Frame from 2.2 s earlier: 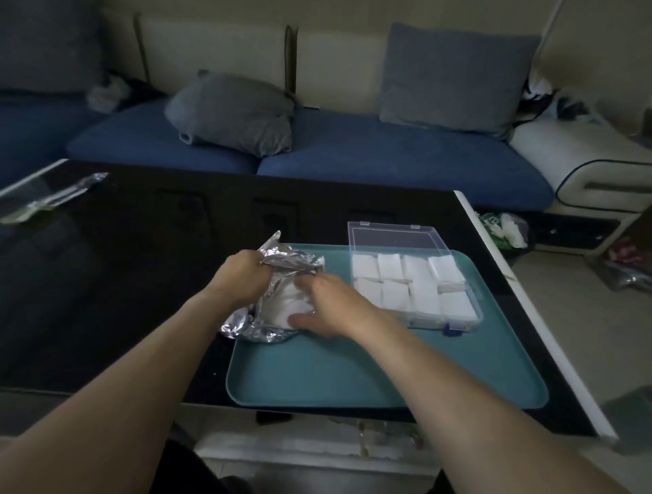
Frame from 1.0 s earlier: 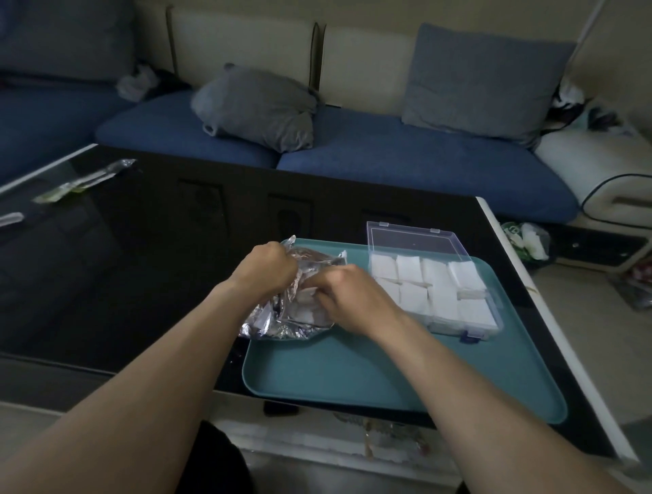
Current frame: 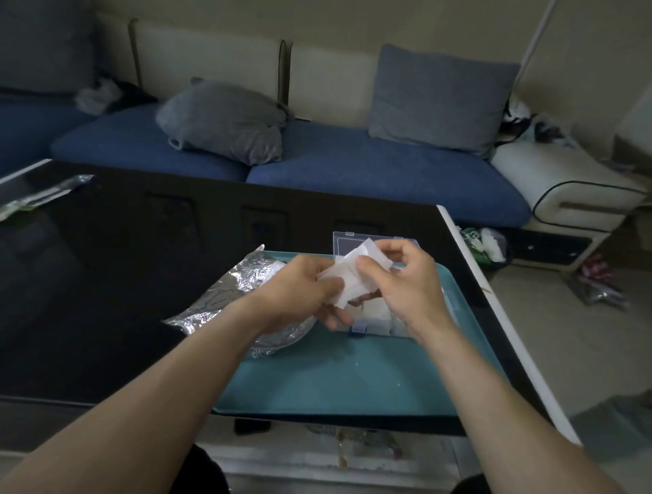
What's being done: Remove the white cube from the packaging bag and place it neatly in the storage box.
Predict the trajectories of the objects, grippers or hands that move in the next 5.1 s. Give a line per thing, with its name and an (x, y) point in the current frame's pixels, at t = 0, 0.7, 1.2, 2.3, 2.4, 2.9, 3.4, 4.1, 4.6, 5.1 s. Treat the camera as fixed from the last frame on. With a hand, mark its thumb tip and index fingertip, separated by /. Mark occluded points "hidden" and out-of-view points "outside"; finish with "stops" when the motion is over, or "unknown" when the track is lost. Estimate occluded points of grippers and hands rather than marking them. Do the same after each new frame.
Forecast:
stack of white square pads: (356, 272) (348, 269) (355, 258) (343, 248) (343, 251) (357, 250) (348, 248) (356, 254) (358, 261) (353, 261)
left hand: (335, 287)/(350, 293) (342, 274)/(363, 278) (336, 259)/(346, 262) (344, 260)/(344, 251) (342, 258)/(344, 250) (353, 259)/(357, 254) (355, 255)/(350, 245) (351, 246)/(357, 251) (363, 264)/(364, 263) (360, 263)/(360, 262)
right hand: (358, 261)/(369, 247) (358, 262)/(363, 257) (393, 243)/(394, 243) (365, 253)/(374, 246) (362, 257)/(369, 248) (380, 237)/(387, 235) (373, 241)/(375, 247) (390, 243)/(392, 246) (377, 259)/(383, 255) (370, 257)/(374, 250)

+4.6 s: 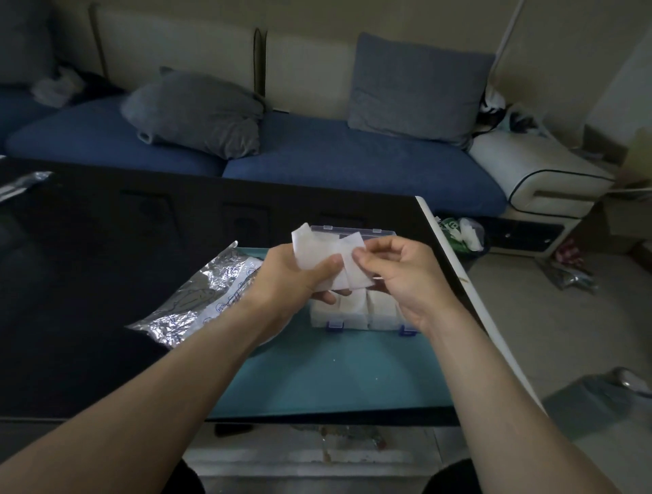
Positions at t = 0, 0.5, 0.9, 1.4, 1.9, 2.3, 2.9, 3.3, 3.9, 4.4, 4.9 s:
stack of white square pads: (331, 256) (326, 256) (337, 260) (329, 254) (342, 252) (331, 276) (335, 270) (354, 259) (342, 265) (346, 261) (344, 286)
left hand: (336, 259)/(338, 257) (334, 257)/(334, 256) (331, 264)/(345, 267) (335, 254)/(334, 251) (315, 265)/(325, 256) (336, 288)/(336, 287) (335, 288)/(334, 285) (325, 272)/(319, 286) (329, 266)/(336, 284) (339, 251)/(361, 269) (301, 253)/(303, 267)
right hand: (351, 253)/(357, 249) (344, 251)/(348, 243) (350, 257)/(359, 251) (342, 253)/(350, 245) (358, 245)/(358, 239) (337, 277)/(338, 267) (342, 263)/(338, 259) (371, 247)/(360, 240) (351, 251)/(359, 279) (346, 248)/(349, 259) (354, 275)/(357, 286)

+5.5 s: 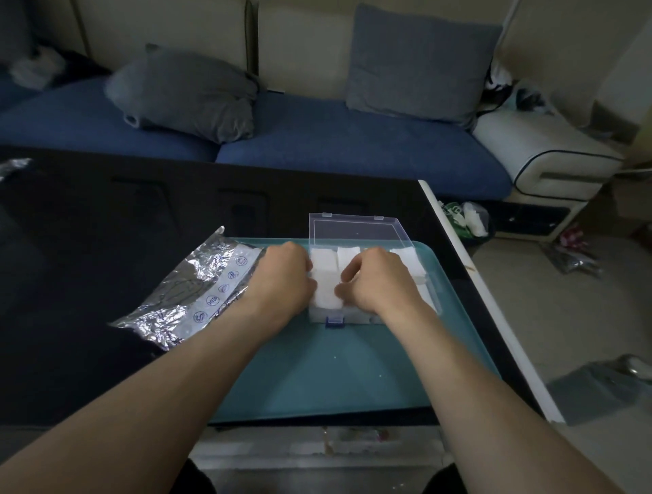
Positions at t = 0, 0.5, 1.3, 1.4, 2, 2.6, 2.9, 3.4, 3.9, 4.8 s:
silver foil packaging bag: (196, 291) (196, 291) (196, 291) (196, 291) (196, 291) (196, 291) (196, 291) (224, 300) (187, 308) (199, 311)
stack of white square pads: (326, 286) (331, 287) (333, 295) (333, 294) (336, 296) (326, 302) (322, 302) (322, 302) (322, 302) hidden
left hand: (306, 282)/(306, 279) (310, 282)/(310, 274) (312, 280)/(307, 290) (312, 279)/(305, 289) (320, 282)/(311, 279) (312, 296)/(306, 308) (296, 242)/(286, 242) (217, 261)/(208, 282) (209, 266)/(213, 291) (226, 279)/(218, 276)
right hand: (340, 288)/(346, 280) (347, 290)/(350, 299) (339, 289)/(359, 300) (332, 298)/(352, 294) (324, 313)/(346, 289) (328, 297)/(323, 281) (323, 298)/(319, 286) (296, 261)/(291, 257) (224, 331)/(217, 291) (247, 308)/(251, 290)

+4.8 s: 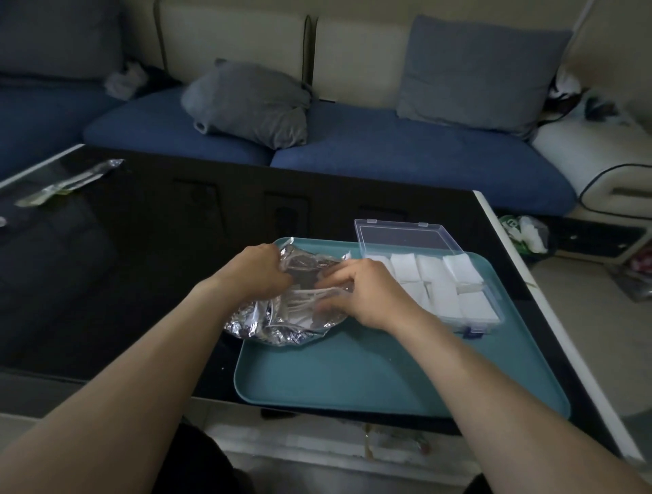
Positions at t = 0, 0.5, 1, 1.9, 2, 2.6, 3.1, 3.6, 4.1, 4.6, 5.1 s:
silver foil packaging bag: (283, 298) (287, 302) (276, 272) stops
stack of white square pads: (311, 303) (316, 298) (365, 253) (386, 257) (389, 258) (381, 257) (397, 253) (419, 246) (411, 255) (394, 264) (385, 270)
left hand: (290, 274)/(283, 271) (294, 278)/(288, 280) (341, 264)/(318, 223) (370, 243)/(379, 254) (389, 238)/(395, 257) (384, 251)/(395, 254) (398, 277)/(403, 268) (392, 243)/(392, 264) (382, 279)/(381, 273) (400, 295)/(389, 285) (378, 284)/(401, 279)
right hand: (311, 302)/(313, 286) (320, 294)/(320, 290) (369, 252)/(370, 253) (402, 232)/(416, 240) (401, 232)/(413, 240) (392, 256)/(405, 235) (412, 241)/(424, 228) (438, 229)/(430, 235) (424, 241)/(413, 250) (405, 251)/(402, 255) (392, 252)/(391, 255)

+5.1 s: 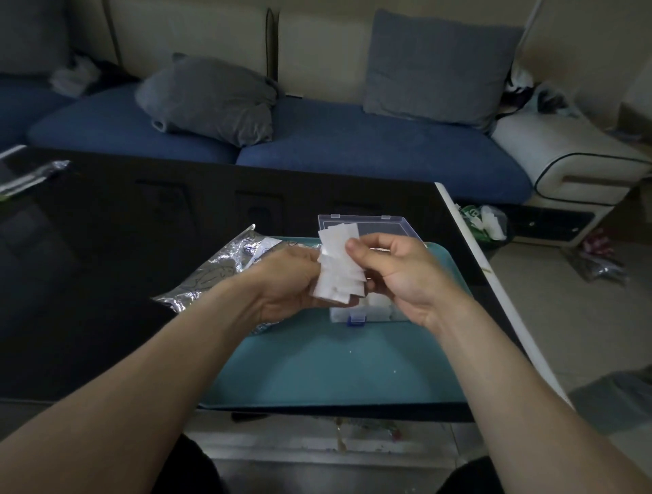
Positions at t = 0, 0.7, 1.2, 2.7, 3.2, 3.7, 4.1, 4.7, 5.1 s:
stack of white square pads: (339, 264) (356, 243) (346, 240) (350, 246) (340, 249) (346, 251) (326, 272) (342, 288) (339, 288)
left hand: (333, 278)/(357, 272) (337, 274)/(360, 274) (336, 275)/(369, 268) (353, 276)/(354, 287) (354, 275)/(363, 278) (355, 281)/(364, 277) (350, 236)/(373, 257) (377, 269)/(383, 266) (374, 265)/(374, 265)
right hand: (345, 245)/(344, 249) (379, 221)/(374, 229) (359, 228)/(363, 239) (374, 212)/(373, 225) (343, 233)/(356, 235) (356, 241)/(365, 241) (342, 259)/(340, 220) (321, 329)/(331, 255) (330, 329)/(328, 247)

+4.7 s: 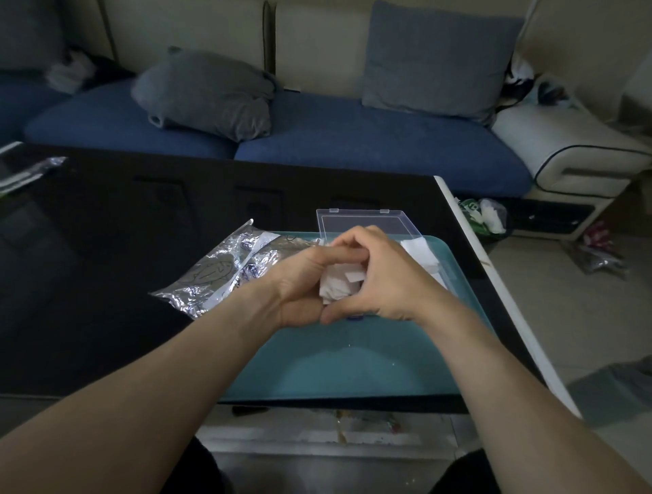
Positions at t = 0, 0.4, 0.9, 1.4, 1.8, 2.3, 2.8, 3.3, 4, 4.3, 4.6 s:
silver foil packaging bag: (227, 270) (227, 270) (227, 270) (227, 270) (227, 270) (227, 270) (227, 270) (227, 270) (227, 270) (227, 270) (244, 279)
stack of white square pads: (340, 281) (337, 282) (336, 289) (351, 300) (348, 299) (418, 243) (435, 272) (433, 272) (427, 286) stops
left hand: (375, 262)/(381, 259) (371, 259)/(371, 258) (374, 279)/(381, 273) (381, 317)/(401, 294) (383, 303)/(398, 288) (366, 254)/(370, 242) (392, 300)/(388, 287) (403, 303)/(394, 284) (402, 300)/(397, 282) (333, 242)/(322, 220) (239, 258)/(229, 271)
right hand: (319, 322)/(329, 249) (328, 323)/(326, 241) (340, 329)/(324, 236) (364, 292)/(367, 279) (356, 284)/(346, 263) (430, 232)/(431, 220) (441, 256)/(433, 249) (438, 256)/(439, 252) (424, 292)/(420, 281) (431, 273)/(416, 270) (278, 282)/(277, 276)

